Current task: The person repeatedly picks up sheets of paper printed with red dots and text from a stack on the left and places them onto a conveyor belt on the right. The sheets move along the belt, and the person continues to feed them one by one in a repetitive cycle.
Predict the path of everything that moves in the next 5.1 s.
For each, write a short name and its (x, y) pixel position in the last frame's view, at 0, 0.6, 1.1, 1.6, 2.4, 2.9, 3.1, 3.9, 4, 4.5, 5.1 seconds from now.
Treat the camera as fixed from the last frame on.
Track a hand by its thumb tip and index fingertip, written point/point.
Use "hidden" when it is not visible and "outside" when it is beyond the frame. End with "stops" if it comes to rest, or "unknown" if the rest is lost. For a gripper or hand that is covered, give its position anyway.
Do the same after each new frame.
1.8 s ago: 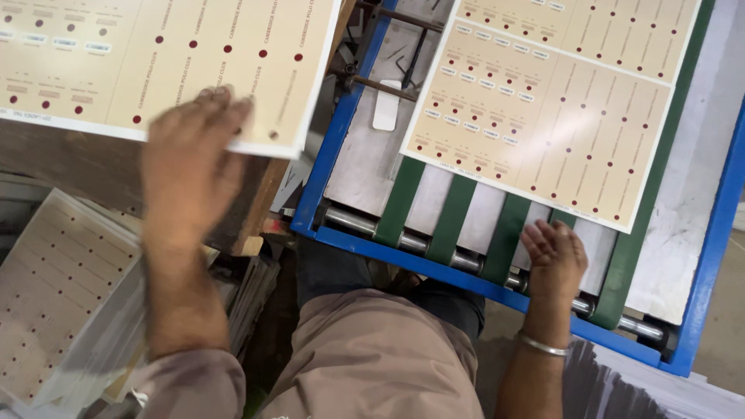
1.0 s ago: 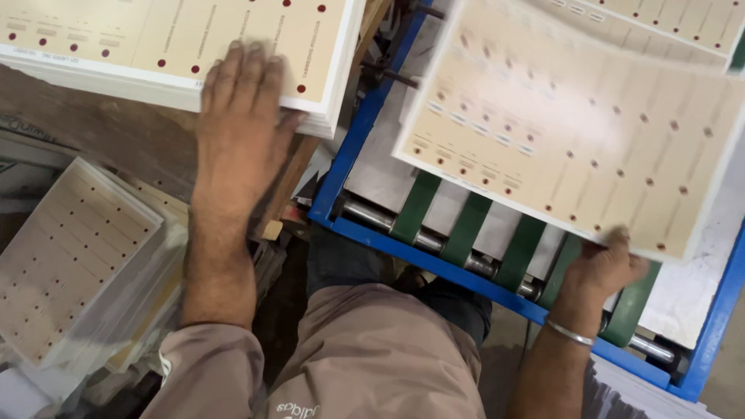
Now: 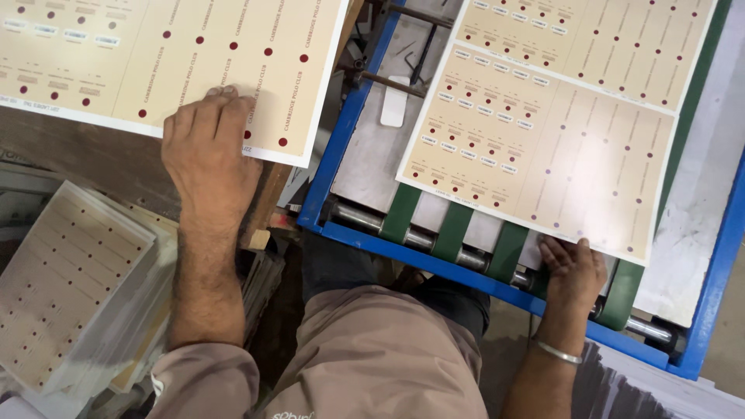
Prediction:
beige sheet with red dots: (539, 149) (566, 36) (566, 36) (566, 36) (566, 36) (566, 36) (566, 36) hidden hidden hidden hidden
beige sheet with red dots: (157, 64) (267, 108) (518, 131) (526, 181) (531, 32) stops
beige sheet with red dots: hidden (139, 57) (139, 57) (139, 57) (158, 59) (178, 48) (304, 99) (531, 182) (527, 179) (530, 144) (569, 50)
beige sheet with red dots: hidden hidden hidden hidden hidden hidden (152, 56) (152, 56) (152, 56) (147, 72) (136, 64)
left hand: (235, 128)/(244, 103) (388, 211)/(398, 174) (268, 127)/(235, 73) (246, 124)/(234, 93) (249, 150)/(237, 108) (254, 145)/(270, 115) (396, 224)/(407, 186) (241, 116)/(235, 84) (240, 113)/(234, 85) (256, 113)/(229, 96) (222, 125)/(222, 86)
right hand: (588, 242)/(582, 235) (448, 223)/(442, 193) (604, 222)/(619, 219) (597, 274)/(606, 270) (590, 255)/(583, 249) (482, 226)/(478, 203) (433, 215)/(430, 195) (585, 268)/(593, 269) (584, 264)/(590, 263) (587, 227)/(586, 217) (521, 217)/(514, 202)

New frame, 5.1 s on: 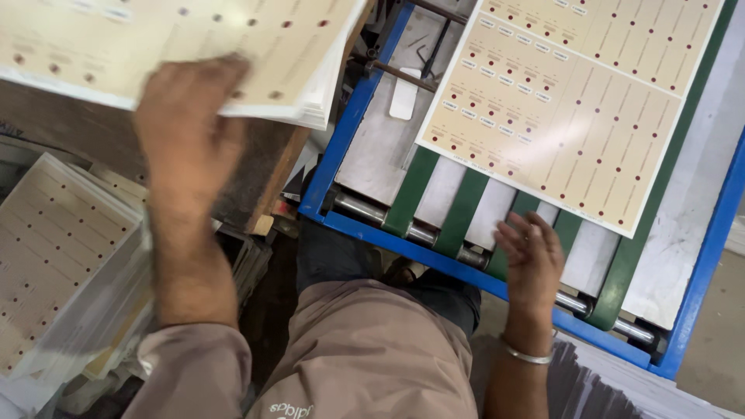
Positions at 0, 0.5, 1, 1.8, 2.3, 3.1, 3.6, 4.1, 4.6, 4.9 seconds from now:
beige sheet with red dots: (175, 41) (410, 119) (564, 185) (559, 156) (617, 103) stops
beige sheet with red dots: hidden (98, 31) (185, 40) outside outside (593, 147) (579, 177) (574, 135) outside outside
beige sheet with red dots: hidden hidden hidden hidden hidden outside (220, 4) outside outside outside
left hand: (254, 112)/(260, 72) (376, 207)/(363, 149) (252, 107)/(251, 82) (252, 99)/(253, 70) (221, 86)/(224, 51) (363, 173)/(353, 123) (284, 86)/(286, 59) (282, 79)/(282, 58) (289, 95)/(289, 49) (269, 104)/(273, 54)
right hand: (536, 227)/(528, 212) (524, 207)/(535, 193) (605, 275)/(611, 276) (590, 245)/(586, 235) (566, 271)/(559, 256) (581, 238)/(595, 234) (589, 257)/(594, 256) (601, 224)/(597, 216) (591, 224)/(574, 220) (592, 217)/(583, 212)

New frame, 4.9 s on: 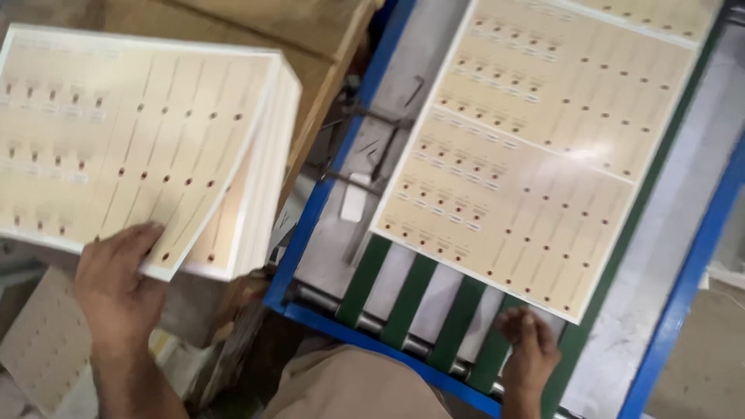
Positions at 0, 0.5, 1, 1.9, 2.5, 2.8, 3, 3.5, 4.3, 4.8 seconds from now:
beige sheet with red dots: (128, 145) (63, 295) (53, 306) (410, 176) (519, 178) (520, 191) (519, 184) (500, 133) stops
beige sheet with red dots: hidden hidden hidden (114, 163) (146, 134) (153, 156) (128, 176) (216, 245) (485, 232) (466, 176)
beige sheet with red dots: hidden hidden hidden hidden hidden hidden hidden (28, 169) (28, 169) (117, 169)
left hand: (156, 275)/(152, 238) (149, 339)/(125, 319) (160, 346)/(133, 322) (278, 271)/(256, 236) (207, 243)/(209, 219) (221, 246)/(228, 226) (216, 267)/(220, 241) (354, 315)/(360, 289) (234, 262)/(221, 225) (175, 245)/(179, 213)
right hand: (530, 318)/(523, 311) (644, 111)/(665, 100) (685, 72)/(699, 62) (485, 248)/(491, 247) (565, 264)/(572, 257) (579, 264)/(579, 258) (564, 270)/(562, 262) (404, 279)/(409, 253) (582, 286)/(587, 279) (528, 298)/(523, 289)

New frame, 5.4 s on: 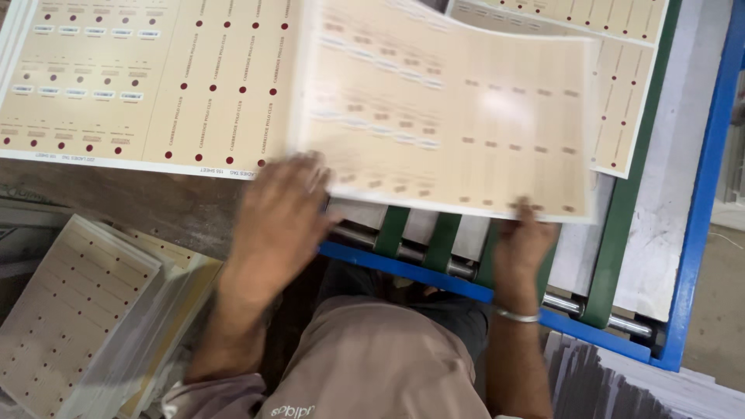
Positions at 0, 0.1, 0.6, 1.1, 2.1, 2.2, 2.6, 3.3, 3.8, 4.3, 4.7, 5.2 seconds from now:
beige sheet with red dots: (445, 114) (521, 117) (525, 167) (522, 143) (514, 33) (514, 33) (514, 33) (514, 33) (514, 33) hidden hidden hidden
beige sheet with red dots: (151, 76) (151, 76) (151, 76) (170, 88) (508, 110) (540, 127) (527, 173) (516, 143) (505, 48) stops
beige sheet with red dots: hidden hidden hidden hidden (159, 86) (159, 86) (159, 86) (159, 93) (302, 113) (517, 138) (527, 173) (515, 167)
left hand: (341, 215)/(327, 172) (296, 193)/(282, 152) (255, 168)/(260, 135) (250, 174)/(261, 143) (312, 184)/(297, 140) (284, 166)/(276, 126) (272, 160)/(268, 125) (265, 164)/(263, 133) (399, 206)/(405, 160) (306, 146)/(290, 109) (280, 158)/(273, 123) (263, 157)/(257, 126)
right hand: (522, 199)/(533, 191) (567, 203)/(577, 202) (572, 242)/(584, 238) (569, 217)/(565, 215) (564, 198)/(579, 194) (593, 209)/(606, 217) (583, 246)/(598, 246) (574, 227)/(567, 225) (444, 210)/(439, 183) (588, 218)/(601, 209) (584, 253)/(594, 252) (583, 240)/(589, 237)

